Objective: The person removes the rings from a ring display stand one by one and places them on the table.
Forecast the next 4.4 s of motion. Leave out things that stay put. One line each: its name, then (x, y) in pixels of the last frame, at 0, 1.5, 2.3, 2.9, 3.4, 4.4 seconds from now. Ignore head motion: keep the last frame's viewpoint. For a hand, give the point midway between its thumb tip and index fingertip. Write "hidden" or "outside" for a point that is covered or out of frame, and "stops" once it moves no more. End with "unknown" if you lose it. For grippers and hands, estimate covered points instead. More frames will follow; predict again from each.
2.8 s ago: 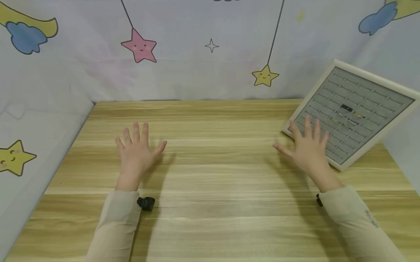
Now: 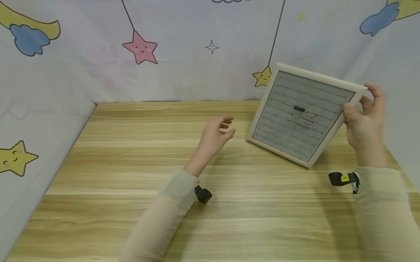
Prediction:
white-framed ring display stand: (302, 116) (249, 119) stops
wide black ring: (299, 109) (243, 114) (243, 116) (208, 106) (153, 119) (142, 136)
left hand: (229, 125) (240, 116) (239, 119) (207, 106) (153, 119) (138, 136)
right hand: (345, 94) (280, 90) stops

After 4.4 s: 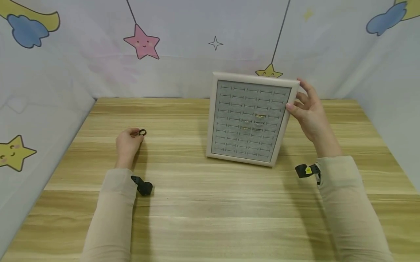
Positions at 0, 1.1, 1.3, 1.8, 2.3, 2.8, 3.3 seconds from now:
thin gold ring: (260, 116) (260, 116) (260, 116) (260, 116) (260, 116) (261, 118) (241, 108)
left hand: (139, 132) (198, 103) (221, 107) (252, 117) (258, 119) (256, 121) (237, 112)

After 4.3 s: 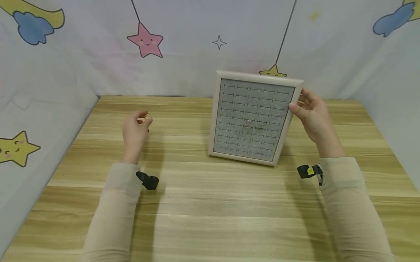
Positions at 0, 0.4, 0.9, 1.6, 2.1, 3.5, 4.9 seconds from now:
thin gold ring: (147, 117) (136, 129) (137, 133) stops
small thin silver ring: (249, 121) (249, 121) (249, 121) (249, 121) (249, 121) (250, 121) (230, 107)
left hand: (148, 115) (136, 127) (136, 131) (141, 118) (169, 100) (246, 122) (225, 110)

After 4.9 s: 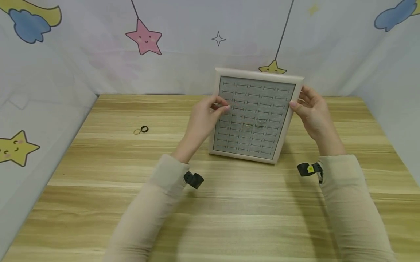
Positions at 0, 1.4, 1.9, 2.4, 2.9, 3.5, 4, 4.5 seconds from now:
small thin silver ring: (230, 106) (134, 125) (129, 133) stops
left hand: (224, 108) (134, 123) (130, 133) (128, 131) (144, 109) (199, 106) (234, 122) (245, 126)

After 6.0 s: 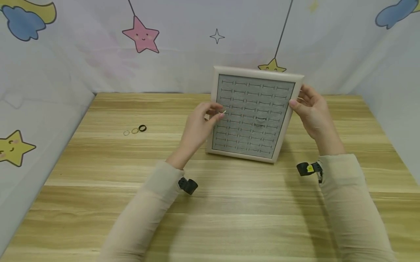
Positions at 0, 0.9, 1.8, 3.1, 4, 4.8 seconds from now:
gold band ring: (224, 112) (149, 118) (120, 135) hidden (120, 135) (120, 135)
left hand: (220, 113) (148, 118) (118, 133) (131, 115) (204, 105) (250, 123)

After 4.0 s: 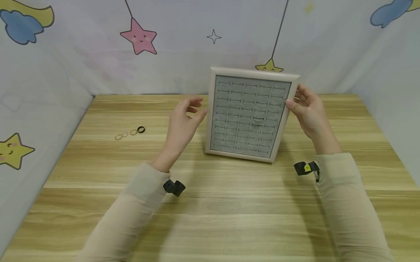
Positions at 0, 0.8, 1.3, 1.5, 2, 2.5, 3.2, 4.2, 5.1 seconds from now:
silver band ring: (258, 119) (258, 119) (258, 119) (258, 119) (260, 121) (253, 118) (171, 107) (112, 137) (111, 139)
left hand: (202, 106) (247, 123) (254, 123) (256, 123) (255, 124) (249, 122) (171, 108) (112, 135) (111, 135)

